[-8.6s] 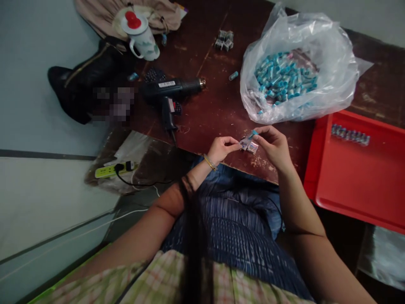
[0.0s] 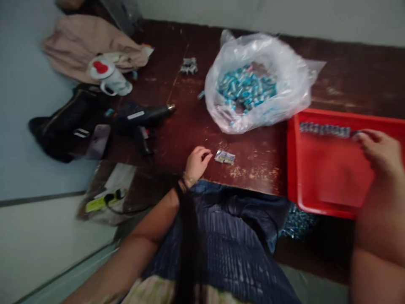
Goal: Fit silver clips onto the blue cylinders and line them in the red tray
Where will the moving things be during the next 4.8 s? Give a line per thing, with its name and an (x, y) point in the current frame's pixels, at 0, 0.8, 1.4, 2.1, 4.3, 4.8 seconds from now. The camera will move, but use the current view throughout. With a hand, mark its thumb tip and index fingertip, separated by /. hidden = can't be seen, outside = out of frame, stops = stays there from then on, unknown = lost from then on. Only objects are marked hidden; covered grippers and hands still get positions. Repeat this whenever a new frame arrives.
blue-capped cylinder: (356, 135) (332, 141) (332, 141) (332, 141) hidden hidden
blue-capped cylinder: hidden hidden hidden (209, 133) (361, 137) (334, 141)
silver printed sleeve clip: (356, 135) (331, 141) (331, 141) (331, 141) hidden hidden
silver printed sleeve clip: hidden (208, 153) (198, 148) (194, 159) (361, 137) (334, 142)
left hand: (212, 156)/(212, 156) (213, 152)/(213, 155) (208, 149)/(209, 154) (207, 159)/(205, 161) (205, 164)/(203, 162) (212, 160)/(211, 160)
right hand: (351, 129)/(348, 132) (212, 148)/(218, 153) (209, 144)/(211, 148) (219, 129)/(221, 123) (365, 123)/(360, 128) (274, 164)/(273, 155)

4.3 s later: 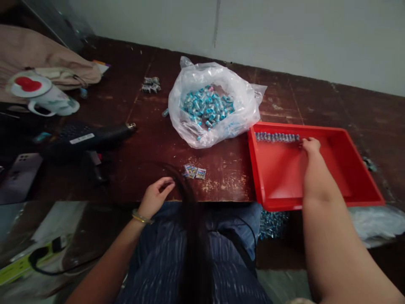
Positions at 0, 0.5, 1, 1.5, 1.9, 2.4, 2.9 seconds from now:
blue-capped cylinder: (302, 142) (280, 149) (280, 149) hidden hidden hidden hidden
blue-capped cylinder: hidden hidden hidden hidden (183, 171) (195, 180) (193, 191)
silver printed sleeve clip: (302, 142) (280, 150) (280, 150) hidden hidden hidden hidden
silver printed sleeve clip: hidden (182, 179) (172, 178) (168, 181) (181, 180) (192, 193) (193, 196)
left hand: (177, 183)/(175, 180) (186, 176)/(184, 177) (178, 179)/(177, 180) (175, 181)/(175, 185) (185, 183)/(184, 185) (197, 193)/(191, 196) (198, 201)/(191, 202)
right hand: (304, 131)/(301, 135) (241, 174)/(240, 165) (174, 179)/(177, 182) (207, 126)/(208, 130) (181, 167)/(191, 166) (192, 180)/(202, 176) (193, 189)/(202, 184)

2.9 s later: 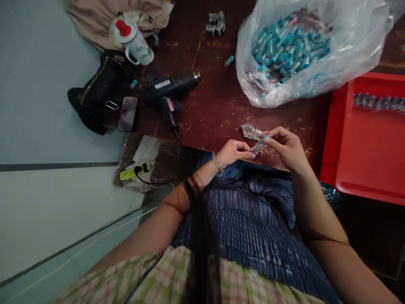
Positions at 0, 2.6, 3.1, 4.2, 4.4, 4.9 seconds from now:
blue-capped cylinder: (260, 144) hidden outside hidden hidden hidden
blue-capped cylinder: hidden hidden hidden (280, 67) (237, 108) (256, 121)
silver printed sleeve clip: (256, 149) hidden outside hidden hidden hidden
silver printed sleeve clip: hidden hidden (243, 117) (225, 117) (232, 124) (242, 132)
left hand: (258, 156)/(249, 156) (244, 128)/(243, 128) (242, 124)/(241, 124) (229, 123)/(228, 127) (236, 128)/(234, 131) (244, 135)/(241, 137)
right hand: (262, 140)/(267, 140) (387, 121)/(395, 112) (243, 118)/(245, 124) (288, 60)/(279, 63) (239, 118)/(239, 116) (260, 118)/(262, 114)

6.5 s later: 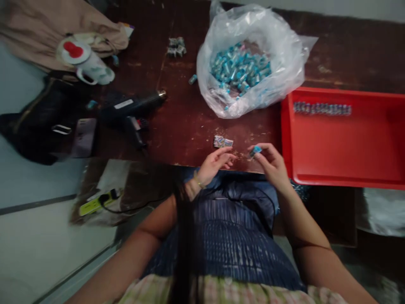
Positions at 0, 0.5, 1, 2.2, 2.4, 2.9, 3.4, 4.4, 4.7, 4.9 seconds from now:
blue-capped cylinder: (254, 152) hidden hidden (346, 111) stops
blue-capped cylinder: hidden hidden hidden hidden hidden (210, 133) (215, 143) (223, 155) (233, 143) (225, 155)
silver printed sleeve clip: (252, 154) hidden hidden (346, 112) stops
silver printed sleeve clip: hidden hidden hidden (207, 134) (204, 136) (211, 141) (217, 147) (221, 157) (220, 155) (220, 152)
left hand: (233, 154)/(232, 149) (215, 143)/(211, 142) (217, 142)/(216, 142) (206, 136)/(204, 139) (205, 138)/(203, 141) (212, 144)/(208, 145) (217, 149)/(215, 150) (224, 157)/(225, 156) (223, 153)/(220, 156) (223, 151)/(220, 154)

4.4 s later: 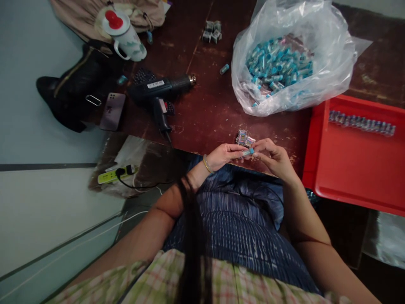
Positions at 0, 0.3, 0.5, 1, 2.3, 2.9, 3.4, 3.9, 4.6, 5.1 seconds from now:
blue-capped cylinder: (249, 153) (262, 142) (251, 153) (249, 151) (253, 148) (251, 143) (250, 158) (247, 157) (231, 159) (246, 156)
silver printed sleeve clip: (245, 154) (244, 152) (245, 149) (243, 150) (247, 150) (245, 145) (249, 161) (246, 158) (230, 159) (245, 156)
left hand: (249, 154)/(249, 153) (248, 150)/(244, 153) (249, 148)/(244, 150) (245, 150)/(243, 153) (246, 154)/(244, 154) (246, 147)/(240, 149) (249, 163)/(241, 163) (246, 161)/(241, 163) (230, 160)/(232, 163) (249, 158)/(246, 154)
right hand: (252, 155)/(253, 158) (264, 146)/(265, 148) (256, 152)/(257, 154) (253, 152)/(254, 155) (253, 152)/(255, 147) (255, 146)/(255, 145) (280, 137)/(276, 143) (251, 151)/(249, 156) (235, 163)/(232, 158) (333, 169)/(313, 166)

